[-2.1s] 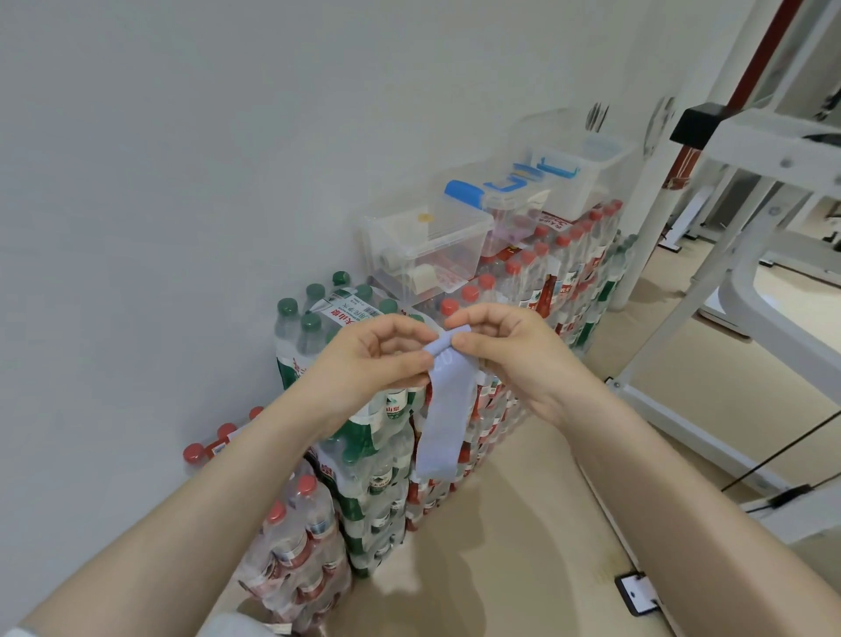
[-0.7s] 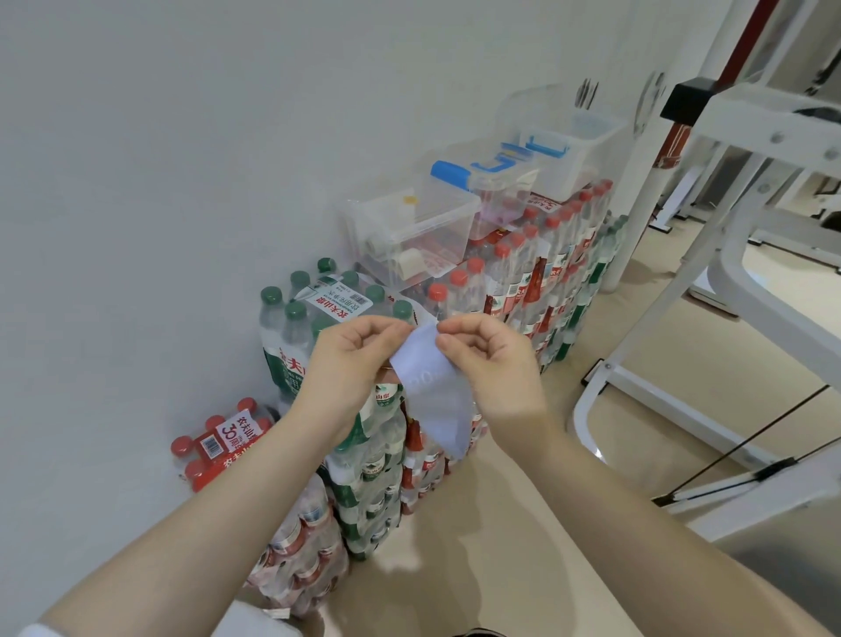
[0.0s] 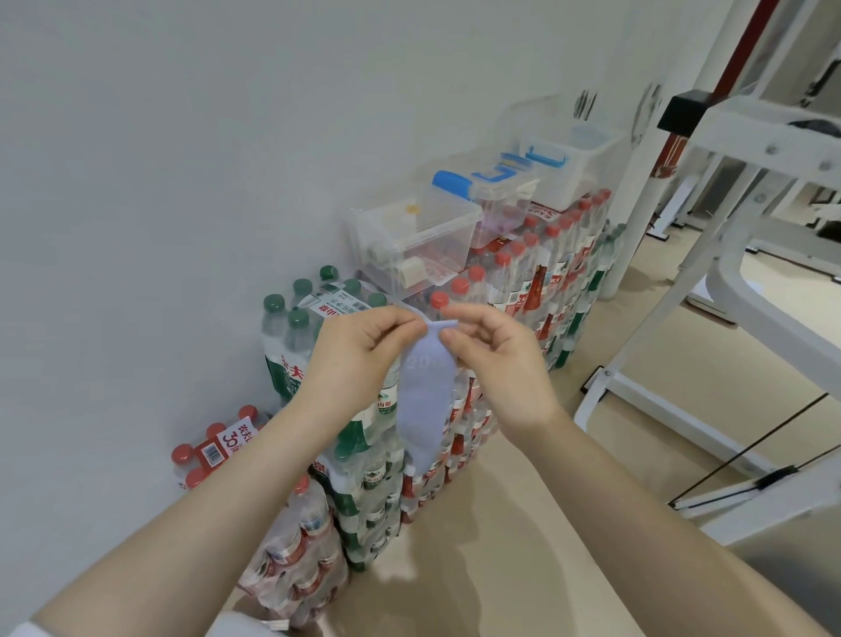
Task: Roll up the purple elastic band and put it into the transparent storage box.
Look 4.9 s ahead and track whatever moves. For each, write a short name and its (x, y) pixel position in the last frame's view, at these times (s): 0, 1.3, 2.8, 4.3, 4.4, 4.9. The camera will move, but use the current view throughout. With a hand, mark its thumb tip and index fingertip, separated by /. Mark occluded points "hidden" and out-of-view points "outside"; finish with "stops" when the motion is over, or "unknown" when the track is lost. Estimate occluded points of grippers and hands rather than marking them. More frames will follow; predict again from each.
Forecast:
purple elastic band: (426, 387) (426, 407) (428, 399) (421, 406) (427, 409) (426, 400)
left hand: (420, 320)/(433, 336) (419, 328)/(428, 319) (416, 336)/(420, 321) (421, 349)/(422, 345) (423, 352)/(424, 341) (418, 353)/(425, 360)
right hand: (439, 332)/(437, 310) (448, 329)/(445, 319) (440, 333)/(434, 339) (424, 355)/(428, 331) (425, 348)/(424, 344) (425, 364)/(421, 353)

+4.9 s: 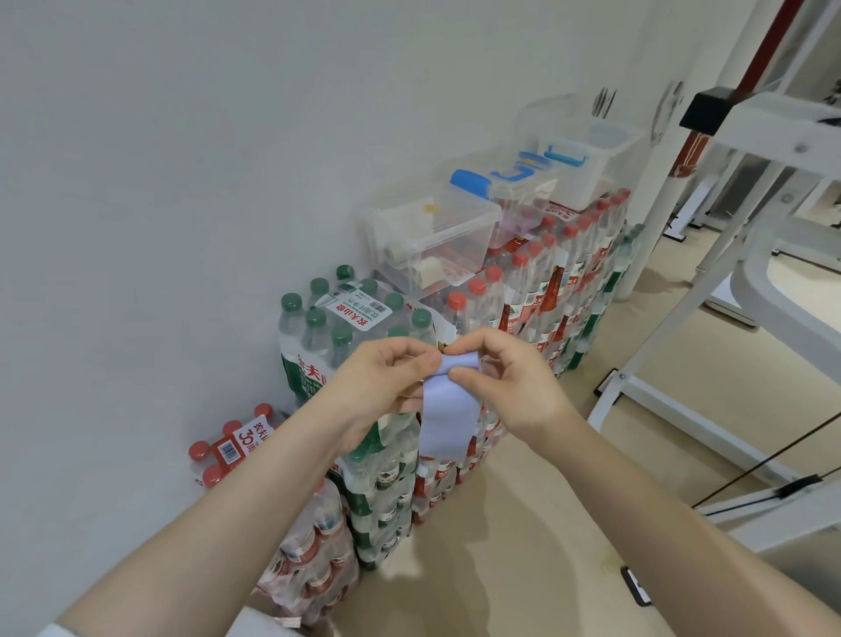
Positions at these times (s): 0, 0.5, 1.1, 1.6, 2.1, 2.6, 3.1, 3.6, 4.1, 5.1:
purple elastic band: (449, 403) (446, 394) (448, 377) (461, 397) (468, 410) (460, 390) (451, 385) (456, 373) (464, 371) (462, 359)
left hand: (441, 355)/(449, 363) (435, 369)/(438, 347) (437, 369)/(437, 348) (453, 415)/(487, 343) (456, 415)/(490, 350) (449, 336)/(455, 352) (440, 349)/(444, 331) (435, 345)/(447, 347) (446, 372)/(445, 345) (446, 355)/(442, 339)
right hand: (449, 367)/(446, 356) (445, 358)/(440, 353) (452, 339)/(440, 349) (445, 377)/(440, 336) (454, 379)/(451, 387) (468, 349)/(467, 332) (457, 344)/(451, 332) (462, 361)/(456, 330) (456, 345)/(451, 337) (462, 356)/(465, 341)

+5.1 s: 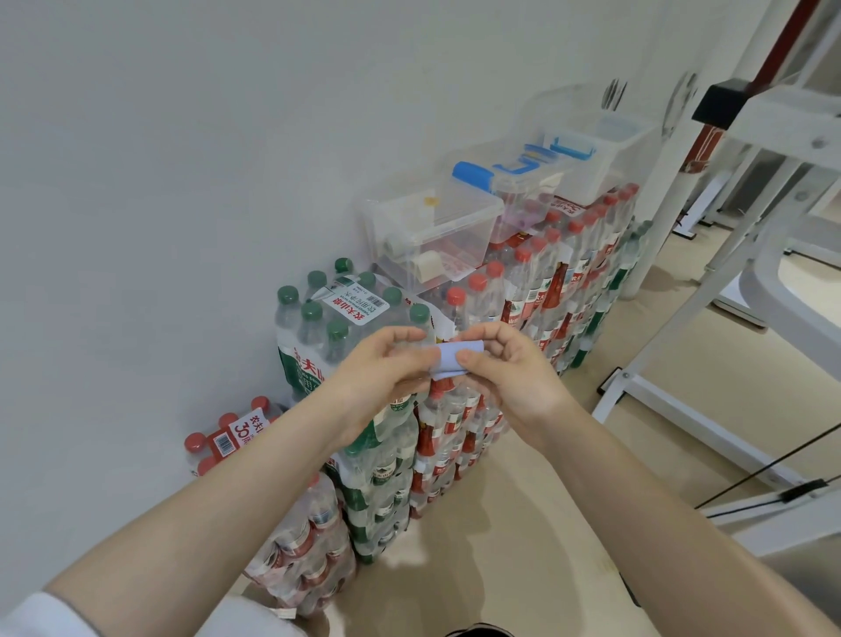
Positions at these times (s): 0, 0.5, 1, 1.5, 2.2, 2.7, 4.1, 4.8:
purple elastic band: (456, 357) (476, 331) (587, 293) (728, 174) (657, 89) (580, 145) (614, 135) hidden
translucent box lid with blue handle: (553, 114) (553, 114) (553, 114) (553, 114) (553, 114) (553, 114) (608, 82) (620, 115)
left hand: (439, 353)/(436, 336) (453, 341)/(471, 344) (569, 285)/(573, 299) (683, 175)/(703, 190) (610, 122)/(586, 109) (600, 142)/(558, 129) (621, 110)/(555, 106) (627, 143)/(607, 138)
right hand: (456, 353)/(459, 338) (462, 342)/(463, 315) (558, 308)/(555, 290) (691, 200)/(681, 188) (636, 112)/(630, 101) (564, 165)/(555, 166) (609, 66)/(609, 56) (632, 161)/(629, 134)

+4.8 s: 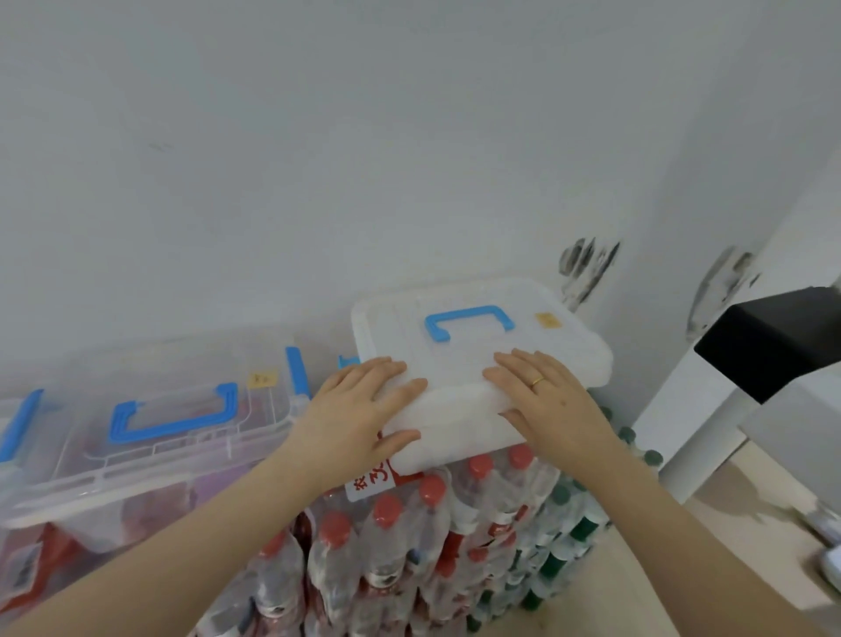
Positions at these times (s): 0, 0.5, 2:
left hand: (422, 420)/(417, 383) (488, 403)/(483, 337) (397, 359)/(378, 360)
right hand: (507, 420)/(494, 374) (555, 327)/(561, 306) (440, 423)/(434, 377)

